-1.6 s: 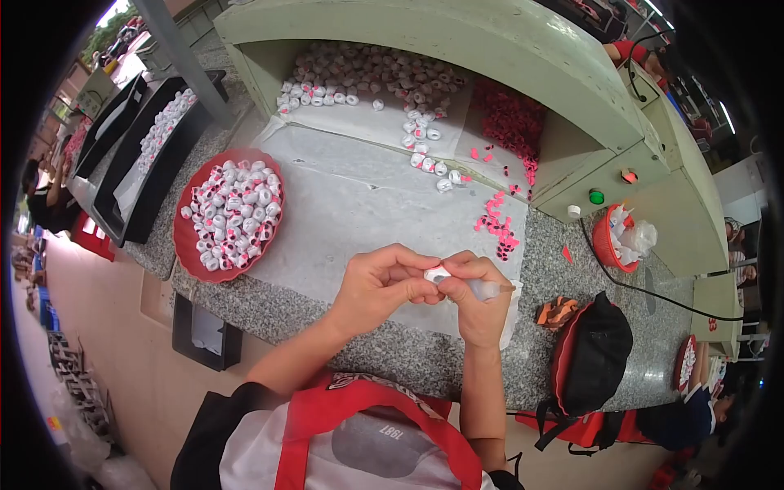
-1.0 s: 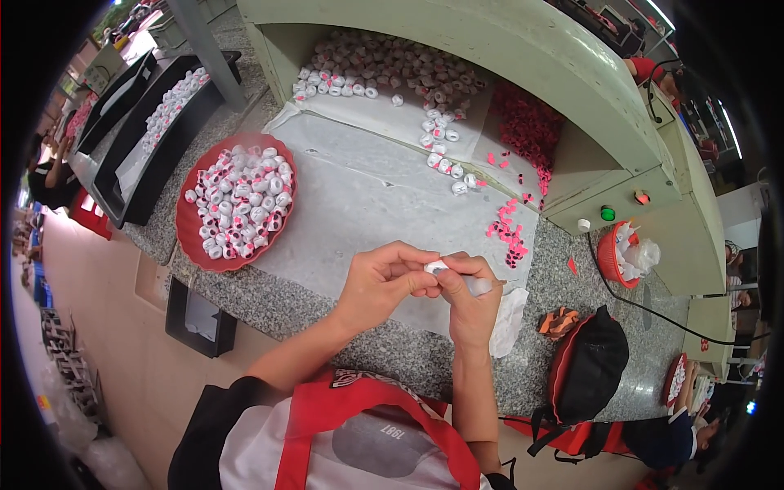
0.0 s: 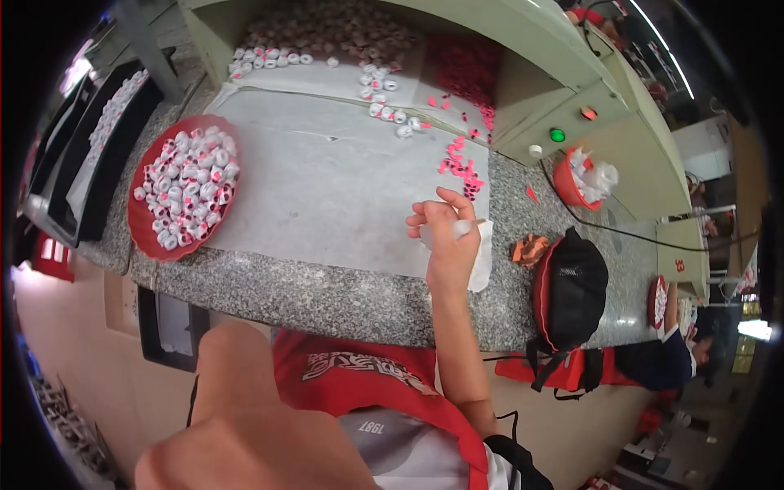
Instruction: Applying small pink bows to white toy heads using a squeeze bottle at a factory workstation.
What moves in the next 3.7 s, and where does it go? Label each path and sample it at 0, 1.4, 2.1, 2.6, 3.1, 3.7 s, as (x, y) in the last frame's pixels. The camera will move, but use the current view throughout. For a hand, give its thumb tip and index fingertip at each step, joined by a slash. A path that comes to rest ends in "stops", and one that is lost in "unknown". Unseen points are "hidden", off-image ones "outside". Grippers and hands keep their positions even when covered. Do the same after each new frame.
translucent squeeze bottle: (458, 229) (611, 266) (460, 232) (462, 244) (490, 186) (493, 198)
white toy head: hidden hidden hidden (387, 140) (407, 149) (432, 160)
handful of white toy heads: hidden (376, 51) (366, 120) (354, 124) (368, 117) (368, 117)
left hand: outside/(311, 364) (393, 72)/(394, 59) (403, 135)/(408, 127) (385, 144)/(391, 133) (416, 133)/(422, 131) (432, 162)/(438, 158)
right hand: (432, 205)/(439, 192) (607, 293)/(608, 259) (445, 236)/(457, 216) (453, 237)/(456, 228) (480, 186)/(481, 181) (475, 194)/(475, 185)

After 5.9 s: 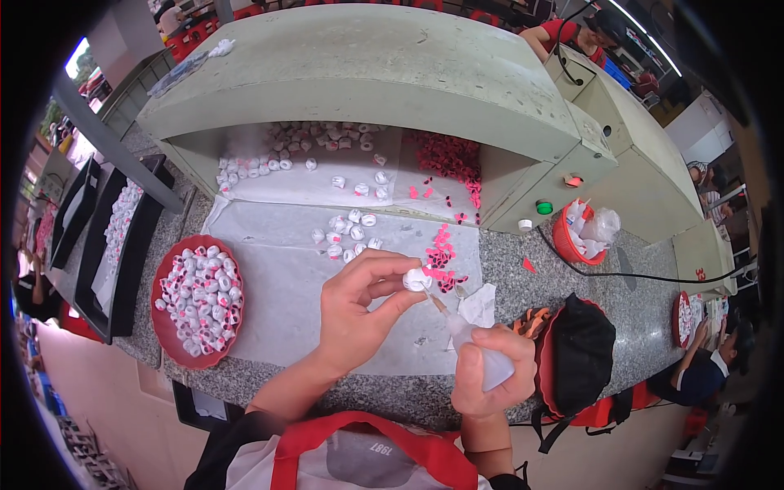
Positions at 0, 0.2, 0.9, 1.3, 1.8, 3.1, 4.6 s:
translucent squeeze bottle: (480, 355) (478, 357) (496, 358) (485, 356) (484, 353) (493, 286) (488, 320)
white toy head: (416, 281) (414, 277) (420, 277) (419, 275) (419, 277) (422, 270) (444, 296)
small pink bow: hidden hidden hidden hidden hidden (468, 276) (450, 297)
left hand: (413, 294)/(411, 262) (413, 293)/(410, 258) (414, 296)/(413, 261) (414, 293)/(414, 257) (414, 297)/(413, 261) (418, 286)/(416, 259) (436, 302)/(445, 280)
right hand: (463, 342)/(486, 329) (460, 346)/(483, 331) (479, 350)/(500, 334) (467, 346)/(489, 331) (463, 345)/(486, 328) (470, 284)/(475, 283) (447, 309)/(458, 291)

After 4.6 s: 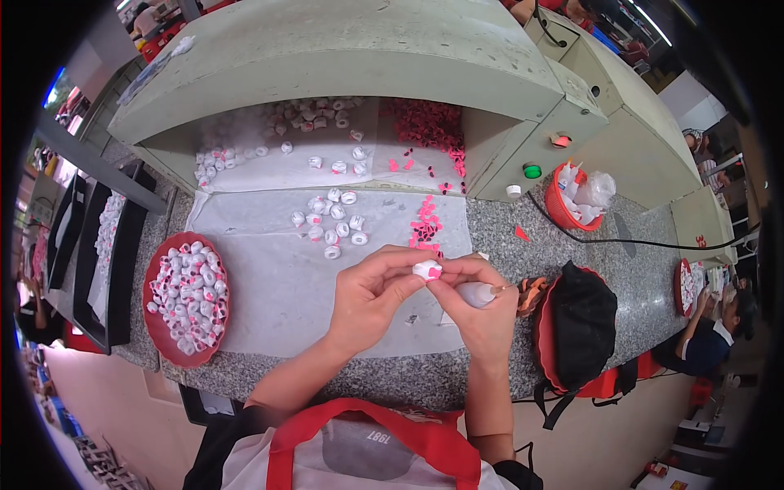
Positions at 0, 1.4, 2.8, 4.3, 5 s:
translucent squeeze bottle: (477, 294) (471, 295) (403, 294) (381, 283) (381, 280)
white toy head: (428, 271) (427, 287) (364, 294) (354, 279) (355, 278)
left hand: (419, 278)/(427, 254) (416, 296)/(418, 276) (362, 303)/(360, 292) unknown
right hand: (432, 284)/(442, 265) (428, 294)/(440, 275) (374, 293)/(377, 290) (358, 281)/(361, 276) (359, 279)/(362, 275)

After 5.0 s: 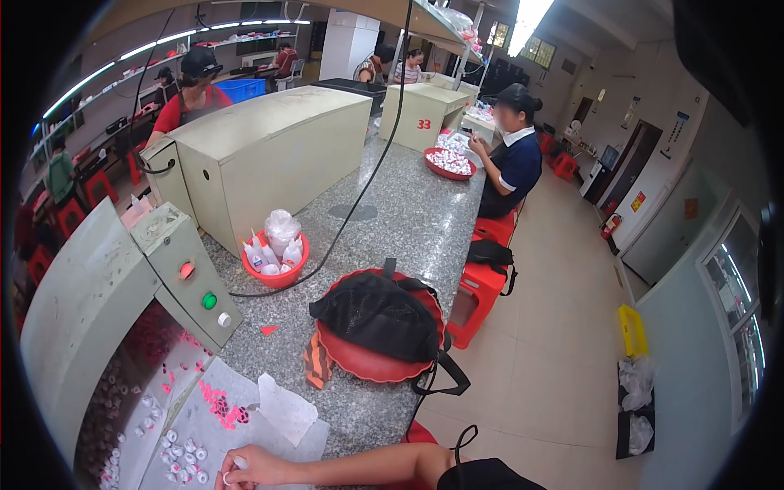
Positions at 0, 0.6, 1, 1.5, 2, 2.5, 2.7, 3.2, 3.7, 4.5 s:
translucent squeeze bottle: (240, 462) (240, 462) (245, 465) (243, 460) (243, 461) (259, 458) (252, 461) (268, 332) (259, 311) (281, 380)
white toy head: hidden hidden hidden hidden hidden hidden hidden (183, 481) (165, 426) (214, 389)
right hand: (229, 476)/(230, 471) (228, 476)/(227, 471) (229, 476)/(229, 474) (230, 475)/(232, 473) (229, 476)/(234, 475) (247, 477)/(247, 474) (245, 475)/(234, 463) (251, 323)/(253, 318) (236, 312)/(241, 311) (262, 385)/(261, 374)

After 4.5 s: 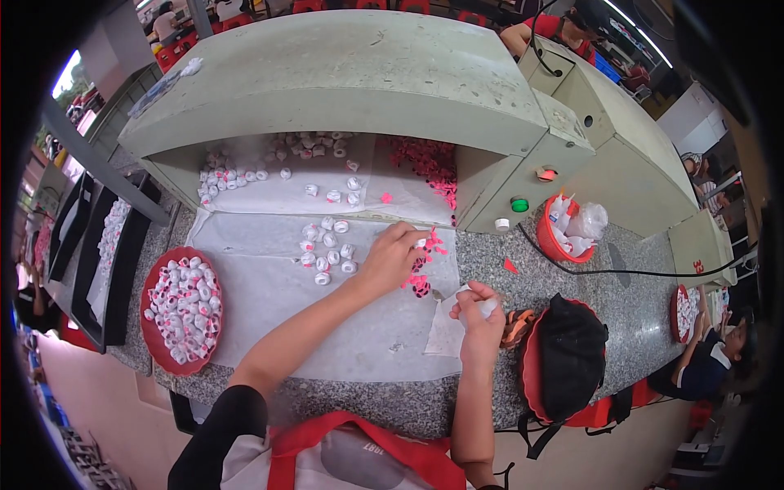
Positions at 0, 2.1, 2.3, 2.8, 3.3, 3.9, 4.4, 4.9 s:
translucent squeeze bottle: (480, 307) (441, 396) (424, 382) (443, 364) (428, 365) (435, 380) stops
white toy head: (419, 244) (373, 323) (362, 312) (360, 305) (345, 298) (367, 312) stops
left hand: (418, 243)/(424, 229) (373, 340)/(373, 307) (365, 326)/(362, 293) (365, 320)/(363, 288) (349, 310)/(345, 276) (373, 326)/(367, 297) (373, 331)/(366, 302) (374, 330)/(368, 303)
right hand: (466, 294)/(472, 285) (422, 390)/(447, 371) (410, 375)/(428, 359) (428, 354)/(440, 338) (408, 358)/(423, 338) (427, 377)/(438, 359) (411, 371)/(427, 356) (411, 370)/(428, 356)

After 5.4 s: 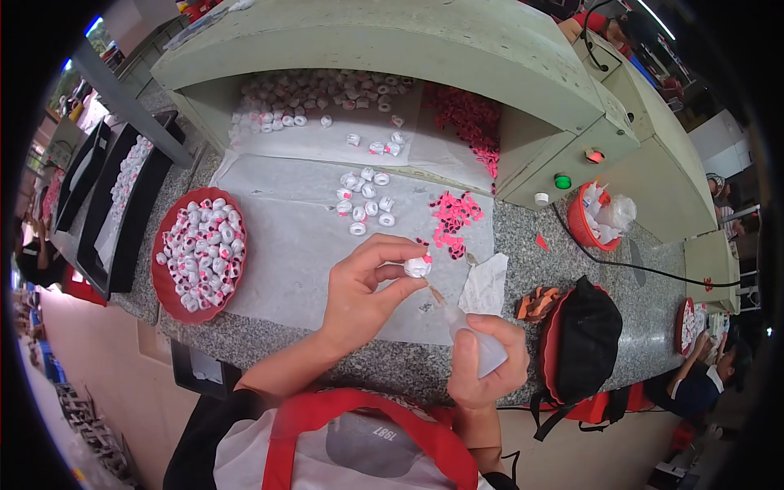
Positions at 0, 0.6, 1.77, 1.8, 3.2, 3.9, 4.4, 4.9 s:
translucent squeeze bottle: (479, 343) (479, 351) (440, 246) (449, 252) (438, 281) (455, 281) (474, 302) (478, 320)
white toy head: (418, 266) (418, 271) (376, 249) (380, 250) (404, 264) (423, 275) (426, 277) (434, 303)
small pink bow: hidden hidden (432, 243) (432, 243) (416, 269) (430, 280) (433, 280) hidden
left hand: (416, 281)/(420, 249) (413, 290)/(419, 253) (380, 267)/(380, 235) (383, 267)/(383, 235) (401, 272)/(408, 251) (419, 280)/(425, 255) (415, 278)/(425, 256) (419, 309)/(426, 283)
right hand: (460, 331)/(477, 318) (461, 337)/(481, 324) (436, 250)/(445, 243) (439, 251)/(448, 245) (421, 282)/(429, 270) (434, 287)/(442, 281) (436, 287)/(441, 278) (433, 314)/(448, 293)

